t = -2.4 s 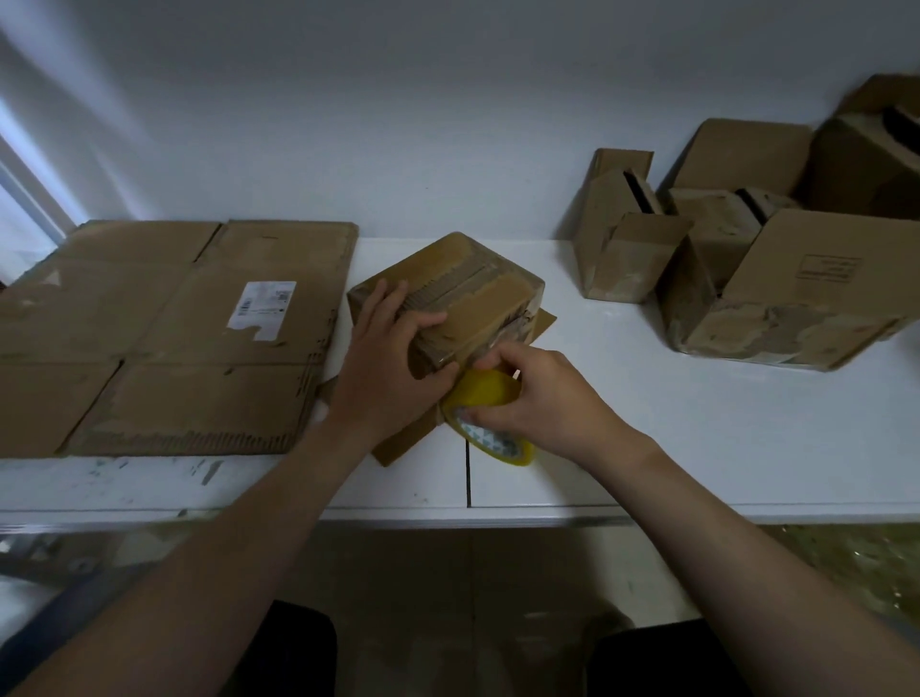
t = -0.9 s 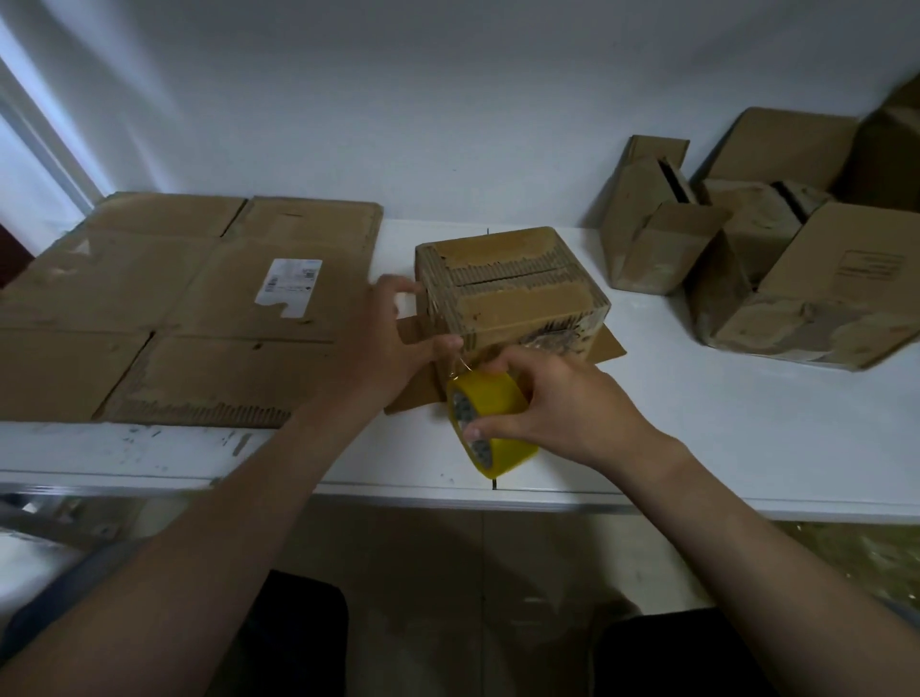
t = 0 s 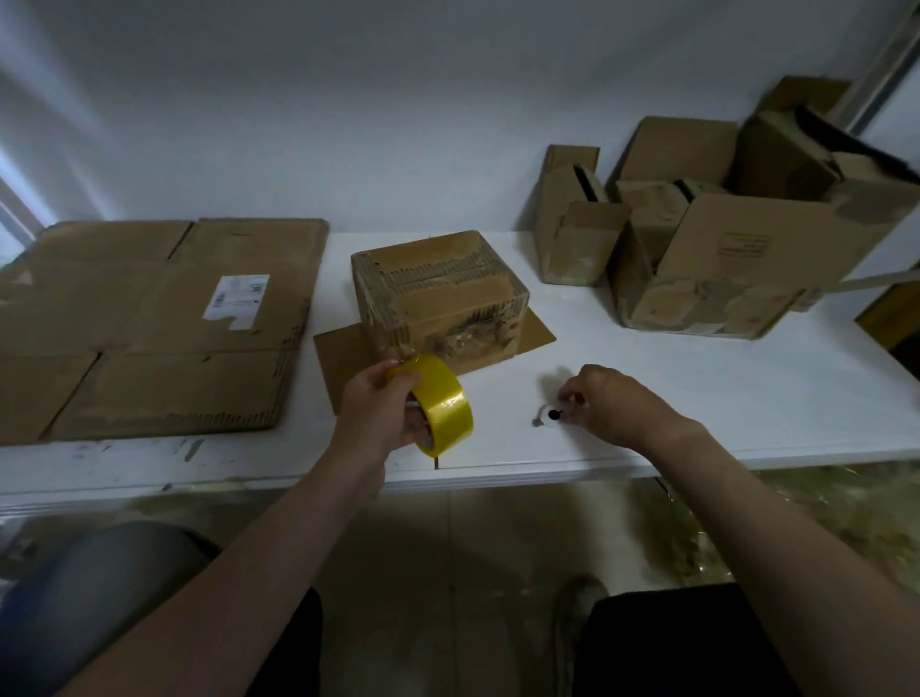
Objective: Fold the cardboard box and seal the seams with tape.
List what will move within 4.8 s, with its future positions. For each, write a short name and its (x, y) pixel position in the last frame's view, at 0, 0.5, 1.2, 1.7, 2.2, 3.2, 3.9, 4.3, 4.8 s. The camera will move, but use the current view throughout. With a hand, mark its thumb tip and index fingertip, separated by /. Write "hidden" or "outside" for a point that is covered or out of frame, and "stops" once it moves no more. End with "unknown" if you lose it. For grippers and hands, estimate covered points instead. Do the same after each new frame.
small cardboard box: (438, 305) (438, 305) (438, 305) (438, 305) (438, 305) (438, 305) (438, 291) (433, 281) (419, 253)
yellow tape roll: (436, 405) (438, 415) (441, 419) (440, 415) (438, 421) (372, 402) (341, 362) (341, 361) (366, 353)
small white box cutter: (552, 414) (443, 322) (392, 345) (428, 346) (392, 353) (474, 391) (484, 387) stops
left hand: (416, 371)/(399, 358) (430, 378)/(413, 365) (431, 366)/(411, 362) (427, 369)/(411, 362) (425, 369)/(411, 361) (378, 357)/(353, 336) (352, 315)/(333, 302) (341, 322)/(327, 304) (360, 339)/(360, 302)
right hand: (558, 413)/(559, 400) (451, 329)/(457, 329) (401, 343)/(407, 341) (430, 358)/(444, 345) (395, 350)/(407, 341) (481, 370)/(482, 358) (399, 347)/(395, 293) (376, 323)/(391, 296) (365, 313)/(363, 307)

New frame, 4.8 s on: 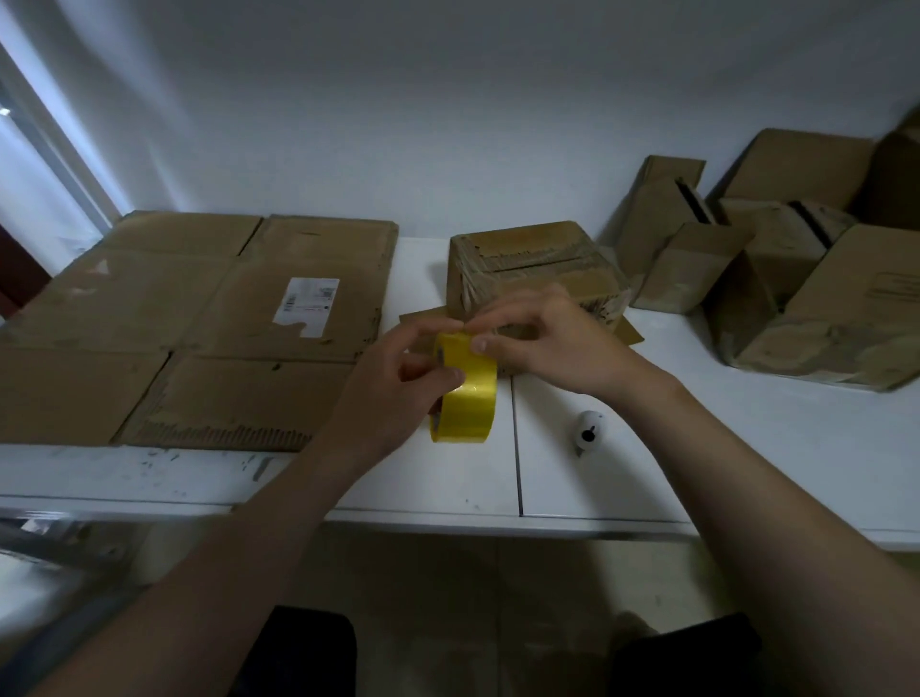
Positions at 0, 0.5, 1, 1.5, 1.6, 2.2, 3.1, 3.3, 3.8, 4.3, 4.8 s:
yellow tape roll: (464, 388) (484, 391) (468, 402) (479, 406) (461, 417) (468, 447) (505, 456) (502, 455) (504, 459) (500, 456) (508, 466)
left hand: (458, 370)/(464, 330) (494, 350)/(492, 314) (477, 346)/(490, 334) (488, 363)/(497, 335) (477, 359)/(488, 343) (501, 396)/(494, 379) (502, 392)/(502, 393) (490, 389)/(488, 384) (496, 389)/(500, 381) (475, 368)/(490, 386) (515, 427)/(479, 391)
right hand: (467, 342)/(459, 332) (491, 325)/(491, 332) (498, 314)/(501, 325) (510, 306)/(511, 321) (513, 304)/(512, 320) (538, 287)/(534, 301) (526, 323)/(528, 342) (506, 355)/(502, 364) (505, 378)/(497, 382) (482, 383)/(488, 392) (493, 391)/(509, 400)

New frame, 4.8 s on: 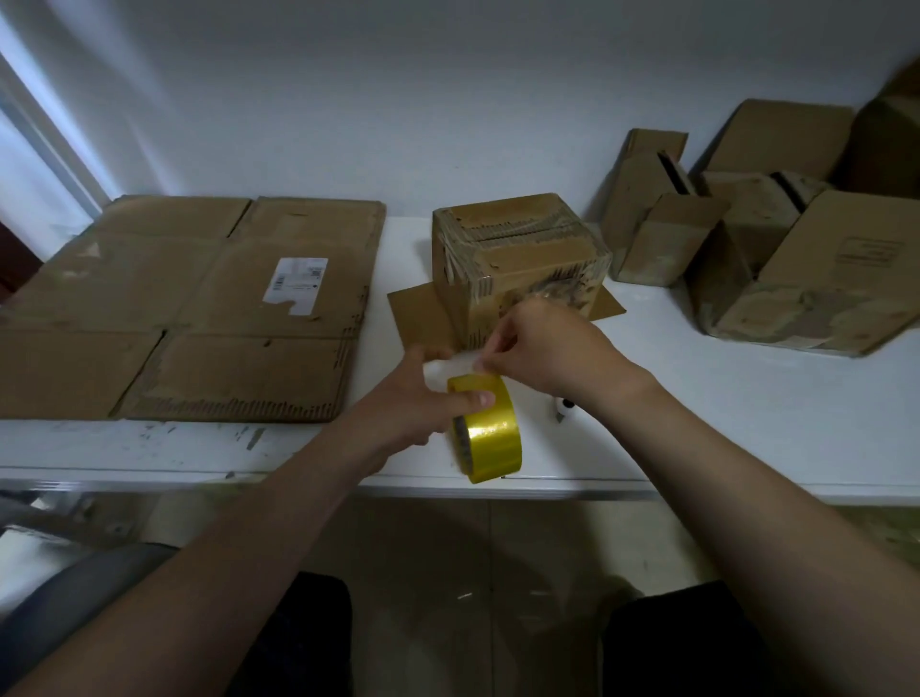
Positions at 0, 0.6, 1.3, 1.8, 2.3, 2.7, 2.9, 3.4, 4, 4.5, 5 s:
small cardboard box: (515, 266) (515, 266) (504, 261) (514, 253) (521, 223) (511, 232) (506, 234) (501, 237) (533, 226) (549, 234) (587, 201)
yellow tape roll: (486, 427) (450, 370) (331, 319) (320, 321) stops
left hand: (492, 391)/(460, 359) (479, 343)/(442, 296) (356, 324)/(348, 318) (476, 254)/(471, 256) (469, 245)/(444, 221) (428, 204)/(440, 206) (410, 180)/(441, 208) (452, 257)/(418, 210) (482, 206)/(452, 164) (536, 262)/(493, 199) (566, 209)/(528, 164)
right hand: (472, 358)/(488, 366) (511, 308)/(500, 303) (504, 295)/(499, 262) (592, 251)/(580, 262) (573, 248)/(597, 225) (575, 206)/(588, 202) (591, 199)/(591, 182) (555, 294)/(623, 171) (604, 251)/(604, 187) (605, 217)/(654, 164) (598, 223)/(657, 167)

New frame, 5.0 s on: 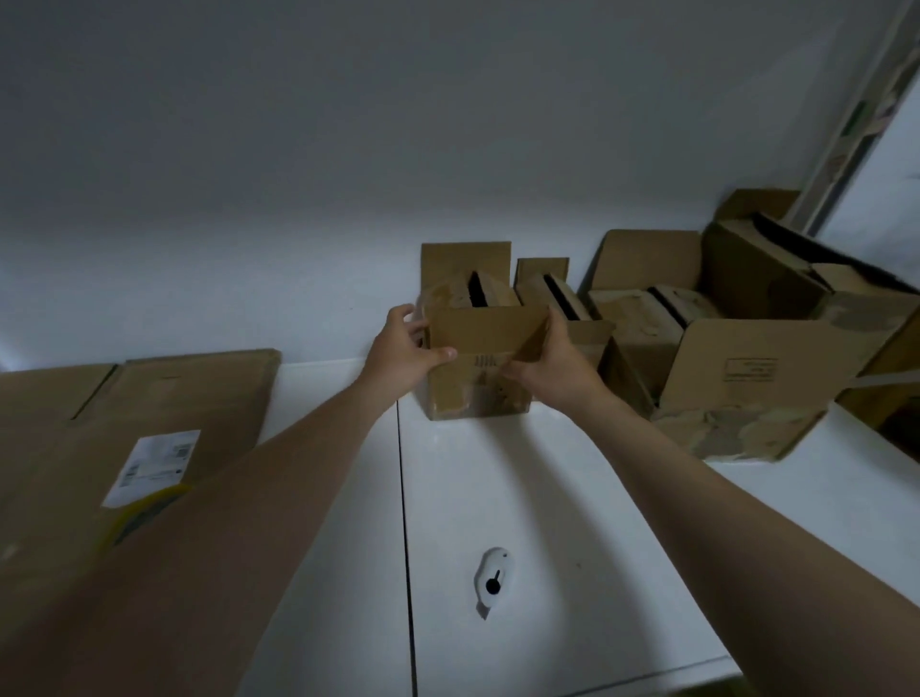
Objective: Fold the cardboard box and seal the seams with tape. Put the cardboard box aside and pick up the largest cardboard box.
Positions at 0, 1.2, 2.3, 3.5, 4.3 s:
yellow tape roll: (147, 517) (150, 554) (428, 481) stops
large cardboard box: (86, 467) (10, 528) (12, 523) (150, 430) (129, 442)
left hand: (458, 353)/(416, 309) (35, 696)/(65, 641) (5, 536)/(34, 503) unknown
right hand: (492, 366)/(540, 303) (170, 591)/(159, 561) (129, 576)/(260, 489) (114, 245)/(61, 220) (115, 514)/(115, 425)

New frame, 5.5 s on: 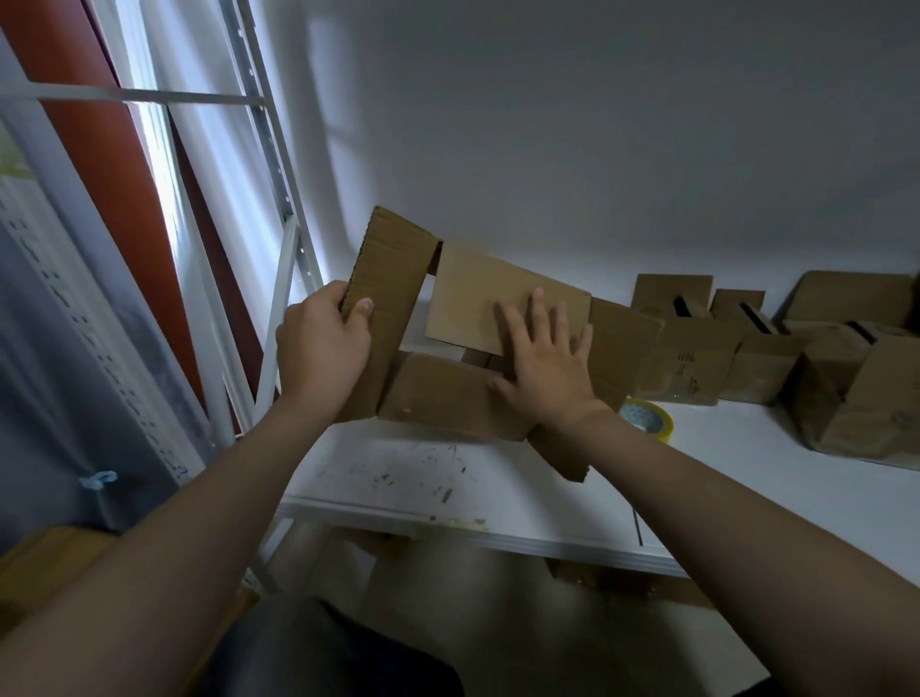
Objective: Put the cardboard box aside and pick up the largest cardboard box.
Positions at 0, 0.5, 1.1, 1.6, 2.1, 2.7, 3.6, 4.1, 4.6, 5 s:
large cardboard box: (482, 345) (462, 349) (431, 342) (426, 347) (428, 354) (432, 349) (455, 292) (483, 340) (421, 349) (383, 355)
left hand: (360, 292)/(357, 298) (350, 383)/(356, 394) (385, 409)/(356, 405) (417, 415)/(390, 396) (399, 387)/(352, 384) (404, 393)/(355, 397) (387, 320)/(373, 308) (410, 256)/(388, 251) (342, 269)/(325, 265) (266, 311)/(266, 307)
right hand: (487, 375)/(507, 296) (453, 390)/(463, 311) (438, 408)/(432, 359) (451, 408)/(444, 359) (565, 370)/(572, 329) (473, 380)/(506, 345) (532, 293)/(550, 269) (588, 276)/(597, 266) (504, 300)/(514, 290) (441, 306)/(456, 290)

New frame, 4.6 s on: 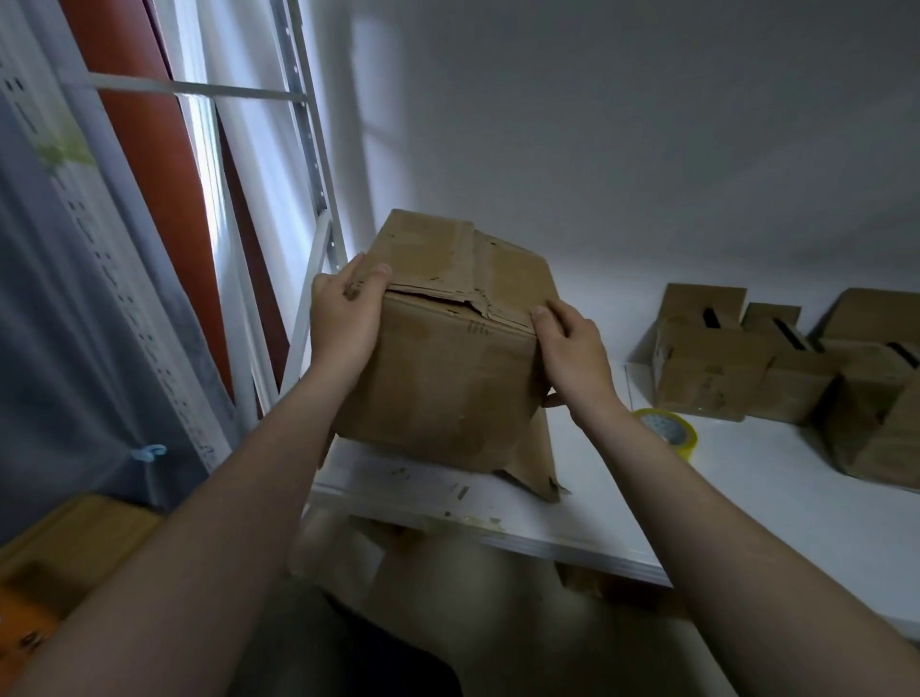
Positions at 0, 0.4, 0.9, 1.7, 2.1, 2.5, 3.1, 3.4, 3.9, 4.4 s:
yellow tape roll: (666, 434) (666, 434) (666, 434) (666, 434) (666, 434) (666, 434) (666, 434) (666, 434) (668, 433) (713, 392)
large cardboard box: (448, 345) (410, 349) (444, 357) (468, 397) (468, 400) (514, 443) (577, 457) stops
left hand: (378, 262)/(360, 258) (301, 299)/(300, 296) (365, 339)/(360, 329) (436, 346)/(397, 337) (427, 336)/(400, 326) (463, 386)/(431, 373) (590, 384)/(576, 362) (648, 375)/(586, 373) (634, 374)/(580, 385) (626, 369)/(573, 380)
right hand: (535, 300)/(544, 292) (471, 303)/(485, 289) (515, 325)/(522, 308) (419, 390)/(474, 338) (442, 391)/(480, 343) (525, 395)/(557, 370) (595, 394)/(611, 364) (676, 370)/(662, 371) (670, 459)/(659, 445) (725, 386)/(725, 402)

